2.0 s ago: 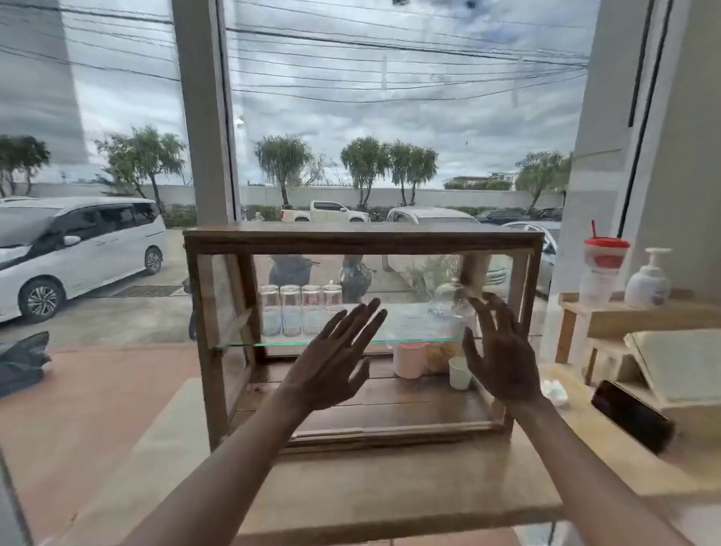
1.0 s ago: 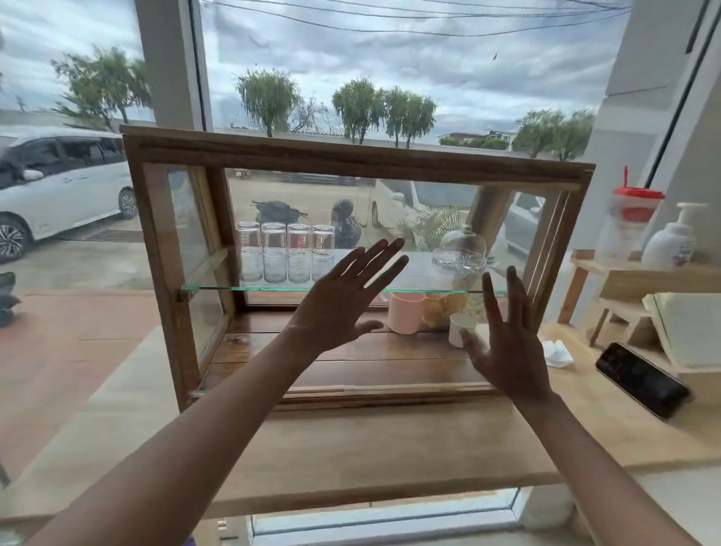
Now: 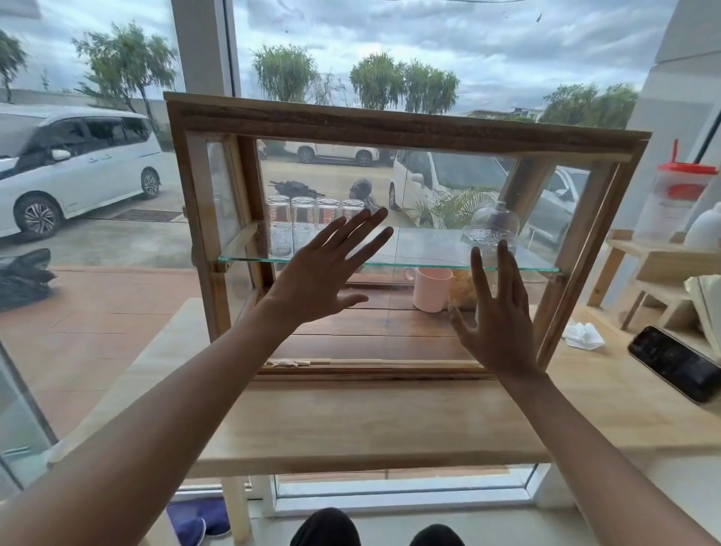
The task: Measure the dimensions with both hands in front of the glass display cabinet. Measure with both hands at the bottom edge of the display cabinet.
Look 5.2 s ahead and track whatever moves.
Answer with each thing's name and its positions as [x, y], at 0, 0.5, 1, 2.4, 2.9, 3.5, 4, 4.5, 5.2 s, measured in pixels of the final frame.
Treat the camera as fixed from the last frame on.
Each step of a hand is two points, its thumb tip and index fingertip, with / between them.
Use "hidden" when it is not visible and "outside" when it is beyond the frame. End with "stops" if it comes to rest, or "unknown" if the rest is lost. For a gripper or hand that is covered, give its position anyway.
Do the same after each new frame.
small pale scrap: [274, 364] [274, 364] [274, 364] [274, 364] [274, 364] [274, 364] [179, 356] [184, 356] [176, 357]
small pale scrap: [321, 361] [321, 361] [321, 361] [321, 361] [321, 361] [321, 361] [229, 357] [244, 358] [259, 362]
left hand: [369, 294]/[384, 225] [348, 294]/[361, 224] [338, 293]/[352, 223] [312, 294]/[330, 237] [248, 378]/[246, 349] [250, 375]/[252, 351] [242, 375]/[243, 357] [229, 389]/[240, 366] [236, 384]/[239, 365]
right hand: [453, 305]/[483, 250] [434, 305]/[461, 250] [427, 304]/[453, 250] [415, 306]/[433, 258] [287, 384]/[287, 359] [284, 365]/[281, 352] [281, 363]/[284, 372] [283, 364]/[287, 372] [281, 367]/[288, 363]

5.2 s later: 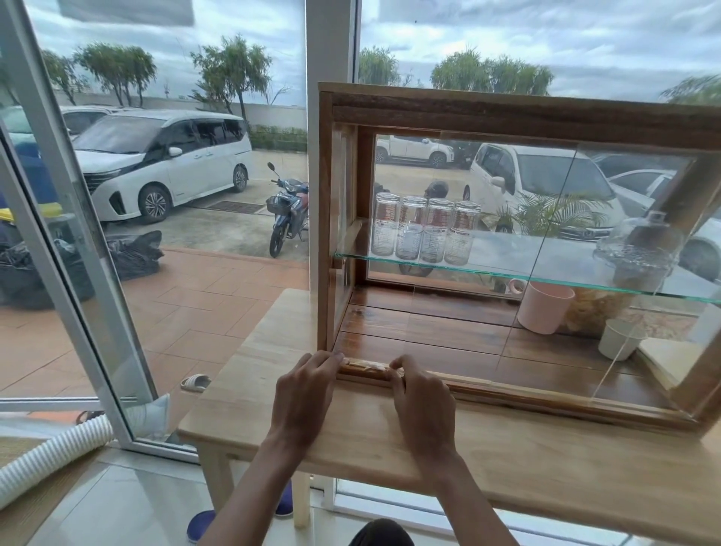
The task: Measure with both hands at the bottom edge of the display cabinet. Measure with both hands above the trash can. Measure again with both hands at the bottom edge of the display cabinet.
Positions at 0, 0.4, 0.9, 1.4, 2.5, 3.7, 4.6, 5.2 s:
small pale scrap: [342, 361] [342, 363] [295, 377] [66, 437] outside hidden hidden hidden
small pale scrap: [390, 370] [394, 370] [373, 370] [207, 398] outside hidden hidden hidden
left hand: [336, 382]/[341, 363] [340, 376]/[342, 363] [296, 383]/[300, 371] [120, 418]/[119, 411] outside outside [30, 440]/[2, 374] [329, 394]/[321, 351]
right hand: [384, 372]/[392, 370] [384, 375]/[392, 372] [371, 374]/[372, 371] [217, 387]/[218, 389] [153, 541]/outside outside/[132, 539] [208, 361]/[236, 306] [382, 380]/[389, 349]

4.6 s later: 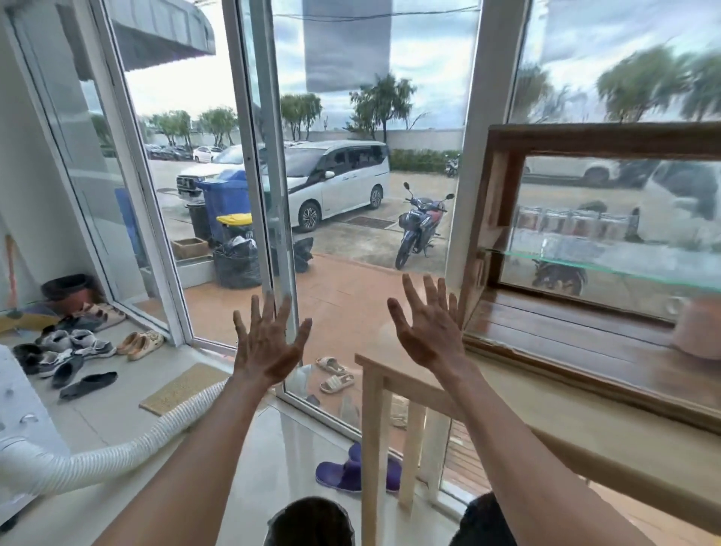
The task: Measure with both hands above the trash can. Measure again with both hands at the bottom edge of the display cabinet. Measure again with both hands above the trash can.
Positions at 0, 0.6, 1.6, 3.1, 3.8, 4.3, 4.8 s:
small pale scrap: [473, 340] [473, 340] [488, 342] [320, 351] [250, 429] [262, 472] [279, 487]
small pale scrap: [486, 345] [486, 345] [500, 346] [382, 343] [309, 430] [309, 460] [325, 463]
left hand: [310, 320]/[289, 291] [464, 347]/[460, 318] [487, 342]/[488, 342] [317, 356]/[315, 355] [247, 431]/[246, 434] [260, 467]/[259, 472] [275, 484]/[274, 487]
right hand: [394, 299]/[408, 272] [508, 347]/[516, 327] [512, 349]/[507, 355] [380, 344]/[383, 345] [307, 428]/[310, 432] [308, 454]/[310, 451] [323, 454]/[324, 457]

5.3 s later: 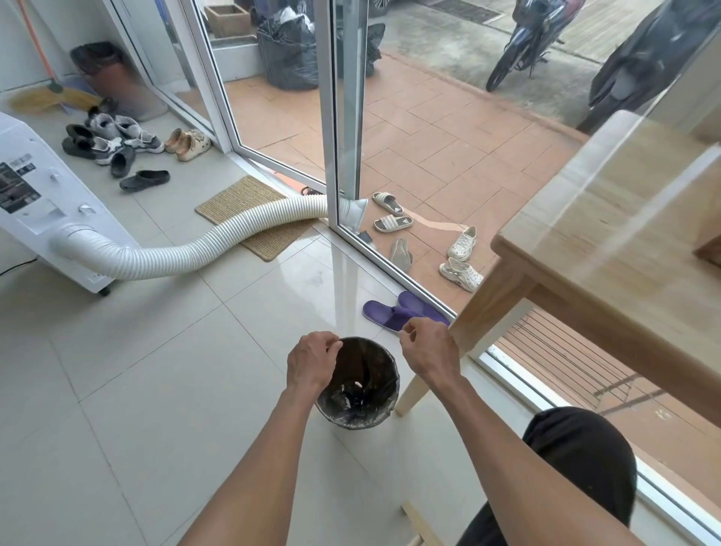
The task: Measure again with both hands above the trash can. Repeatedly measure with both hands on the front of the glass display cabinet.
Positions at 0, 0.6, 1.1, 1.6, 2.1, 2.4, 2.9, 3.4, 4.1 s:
left hand: [337, 338]/[336, 340] [326, 351]/[308, 320] [303, 308]/[257, 244] [719, 312]/[651, 142] outside unknown
right hand: [404, 329]/[404, 332] [371, 330]/[398, 298] [373, 304]/[419, 218] outside unknown

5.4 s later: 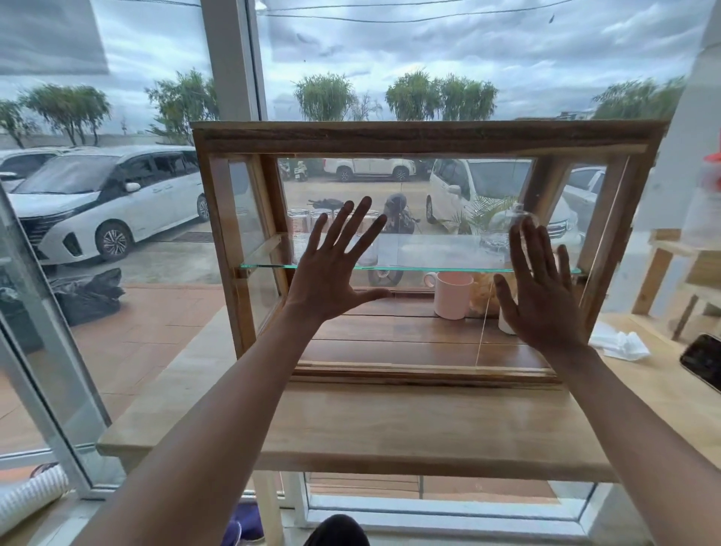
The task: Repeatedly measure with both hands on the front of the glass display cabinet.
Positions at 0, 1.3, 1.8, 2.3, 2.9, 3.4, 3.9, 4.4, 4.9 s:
sliding glass door panel: [394, 266] [393, 264] [389, 264] [387, 266] [366, 266] [361, 265] [358, 263] stops
left hand: [392, 289]/[377, 214] [448, 282]/[442, 219] [427, 280]/[422, 220] [472, 274]/[461, 216] [444, 274]/[433, 215] [417, 280]/[406, 227] [415, 265]/[384, 199] [415, 269]/[382, 201] [410, 270]/[379, 201]

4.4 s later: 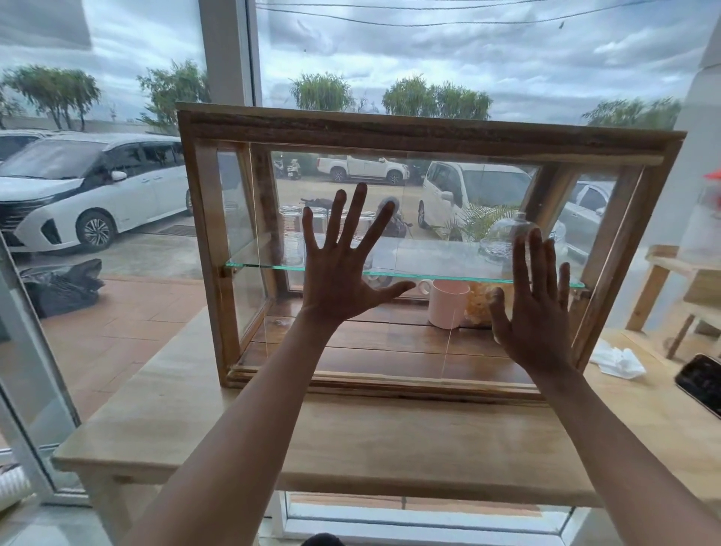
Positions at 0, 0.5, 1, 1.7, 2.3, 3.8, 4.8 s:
left hand: [415, 276]/[383, 202] [410, 277]/[380, 202] [405, 277]/[374, 202] [356, 325]/[345, 220] [344, 320]/[337, 218] [397, 282]/[382, 215] [426, 267]/[416, 200]
right hand: [501, 288]/[526, 240] [502, 289]/[527, 241] [503, 288]/[527, 240] [418, 304]/[447, 215] [421, 306]/[441, 216] [465, 248]/[488, 202] [498, 252]/[514, 206]

